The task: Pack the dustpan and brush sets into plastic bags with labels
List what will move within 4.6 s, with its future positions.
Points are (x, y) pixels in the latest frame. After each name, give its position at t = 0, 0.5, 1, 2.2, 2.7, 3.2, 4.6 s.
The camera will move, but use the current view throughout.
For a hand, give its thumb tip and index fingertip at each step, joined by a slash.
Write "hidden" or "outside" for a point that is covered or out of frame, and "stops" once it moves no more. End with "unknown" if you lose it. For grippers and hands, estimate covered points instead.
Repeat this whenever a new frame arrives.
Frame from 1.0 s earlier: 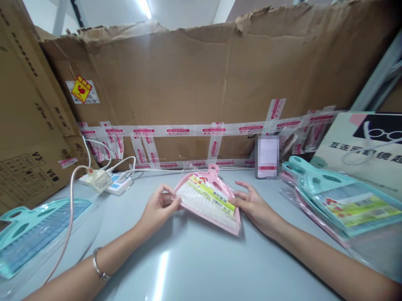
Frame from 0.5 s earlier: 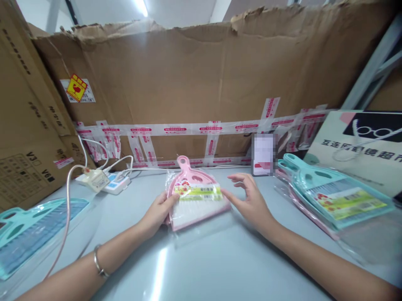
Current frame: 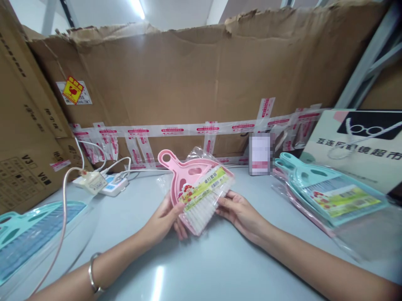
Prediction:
pink dustpan: (196, 191) (197, 189) (199, 189) (198, 194) (231, 165) (211, 177) (157, 195)
pink brush with white bristles: (195, 188) (197, 187) (199, 186) (198, 191) (232, 164) (214, 175) (193, 197)
clear plastic bag: (195, 187) (195, 186) (193, 182) (189, 177) (131, 178) (32, 180) (32, 180)
yellow-green paper label: (202, 186) (203, 189) (206, 187) (204, 189) (234, 197) stops
left hand: (186, 201)/(185, 196) (175, 191)/(173, 194) (177, 191)/(171, 204) (167, 181)/(163, 191) unknown
right hand: (214, 197)/(213, 193) (214, 197)/(212, 194) (217, 195)/(222, 187) (218, 193)/(222, 196) (241, 169)/(248, 171) (232, 179)/(233, 177) (202, 198)/(193, 198)

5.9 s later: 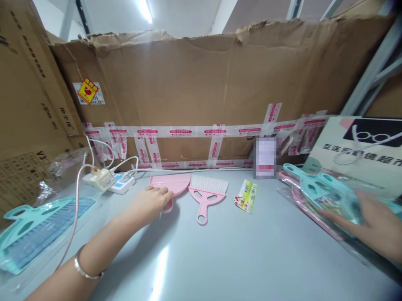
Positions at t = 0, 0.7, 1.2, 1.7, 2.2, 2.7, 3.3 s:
teal dustpan: (293, 193) (220, 190) (218, 205) (219, 212) (230, 229) (227, 224) (116, 174)
teal brush with blue bristles: (286, 187) (218, 186) (217, 200) (220, 208) (234, 225) (233, 222) (227, 180)
clear plastic bag: (297, 198) (221, 189) (203, 198) (192, 193) (95, 116) hidden hidden
left hand: (157, 202)/(167, 205) (201, 204)/(203, 201) (191, 193)/(190, 190) (182, 184)/(182, 181) (102, 141)/(95, 130) unknown

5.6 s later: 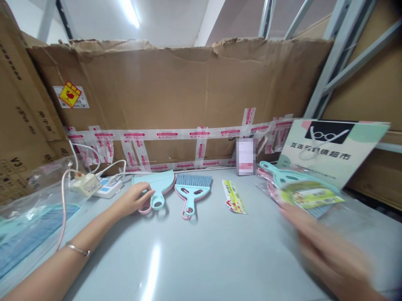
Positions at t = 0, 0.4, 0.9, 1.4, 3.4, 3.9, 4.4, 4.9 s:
teal dustpan: (300, 184) (293, 188) (305, 190) (204, 189) (192, 192) (187, 201) (174, 219) (182, 205)
teal brush with blue bristles: (295, 181) (290, 184) (301, 185) (202, 182) (192, 187) (187, 193) (178, 206) (188, 205)
clear plastic bag: (314, 202) (304, 207) (314, 206) (210, 202) (53, 168) stops
yellow-green paper label: (320, 198) (302, 200) (312, 199) (224, 205) (253, 197) stops
left hand: (155, 191)/(152, 198) (152, 190)/(151, 195) (150, 190)/(151, 193) (176, 179)/(170, 167) (165, 189)/(162, 168) (179, 220)/(172, 197) (176, 217)/(190, 203) (190, 230)/(182, 182)

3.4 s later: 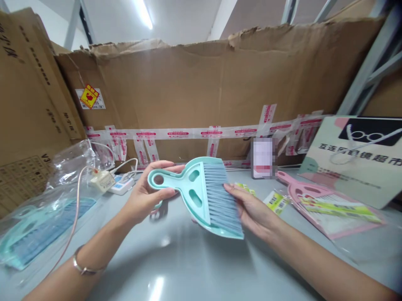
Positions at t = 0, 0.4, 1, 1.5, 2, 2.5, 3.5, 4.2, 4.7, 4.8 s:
teal dustpan: (204, 196) (203, 211) (190, 229) (196, 211) (192, 215) (163, 171) (162, 180) stops
teal brush with blue bristles: (204, 192) (202, 202) (192, 215) (200, 212) (197, 213) (212, 176) (230, 184) stops
pink dustpan: (327, 206) (327, 206) (327, 206) (327, 206) (327, 206) (327, 206) (331, 200) (173, 182) (192, 187) (191, 188)
pink brush with white bristles: (325, 203) (325, 203) (325, 203) (325, 203) (325, 203) (325, 203) (330, 197) (172, 179) (192, 184) (191, 185)
clear plastic bag: (349, 224) (349, 224) (349, 224) (349, 224) (349, 224) (349, 224) (348, 221) (183, 193) (195, 187) (195, 187)
yellow-green paper label: (339, 209) (339, 209) (339, 209) (339, 209) (339, 209) (339, 209) (338, 202) (186, 174) (203, 183) (203, 184)
left hand: (175, 191)/(171, 168) (189, 226)/(182, 201) (186, 223)/(201, 209) (200, 236)/(193, 185) (200, 232)/(196, 197) (141, 182)/(152, 184) (155, 180)/(163, 174) (168, 178)/(166, 174) (174, 185)/(171, 198) (171, 183)/(169, 193)
right hand: (225, 185)/(223, 181) (207, 206)/(201, 197) (208, 210)/(194, 210) (208, 208)/(197, 207) (208, 209)/(197, 208) (223, 181)/(212, 180) (369, 197)/(380, 211) (223, 166)/(230, 162) (211, 189)/(211, 186) (211, 189)/(211, 187)

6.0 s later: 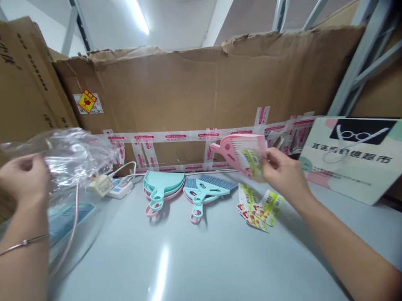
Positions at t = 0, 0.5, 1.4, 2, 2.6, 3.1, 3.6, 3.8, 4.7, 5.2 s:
pink dustpan: (242, 154) (238, 154) (201, 216) hidden hidden outside outside outside hidden hidden
pink brush with white bristles: (242, 154) (239, 153) (202, 212) (242, 176) (287, 200) (295, 194) (293, 220) outside hidden hidden
clear plastic bag: (94, 182) (62, 180) stops
yellow-green paper label: (252, 164) (280, 258) stops
right hand: (258, 161)/(253, 158) (255, 162)/(256, 154) (200, 210)/(196, 203) (244, 164)/(250, 168) (273, 174)/(275, 178) (299, 171)/(288, 176) (286, 170)/(274, 181) (256, 193)/(255, 198) (206, 218)/(208, 213) (209, 221)/(217, 197)

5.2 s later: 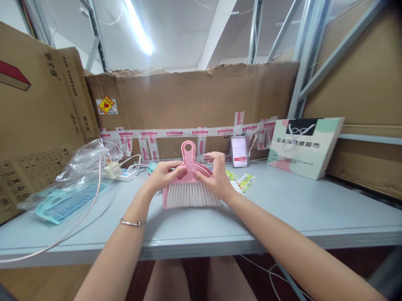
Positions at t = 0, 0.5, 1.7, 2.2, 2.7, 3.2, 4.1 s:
pink dustpan: (190, 182) (190, 198) (193, 199) (192, 199) (195, 186) (188, 172) (181, 165)
pink brush with white bristles: (190, 179) (189, 191) (192, 193) (191, 194) (193, 180) (188, 169) (181, 162)
yellow-green paper label: (237, 187) (237, 187) (237, 187) (239, 194) (204, 170) (188, 171) (193, 164)
left hand: (187, 167)/(183, 178) (189, 169)/(186, 178) (189, 171)/(186, 180) (188, 173)/(185, 180) (185, 167)/(186, 174) (178, 157)/(185, 160) (183, 162)/(182, 158)
right hand: (195, 171)/(201, 159) (191, 174)/(194, 183) (219, 170)/(224, 173) (229, 189)/(231, 179) (208, 167)/(200, 165) (187, 191)/(183, 174) (192, 178)/(192, 162)

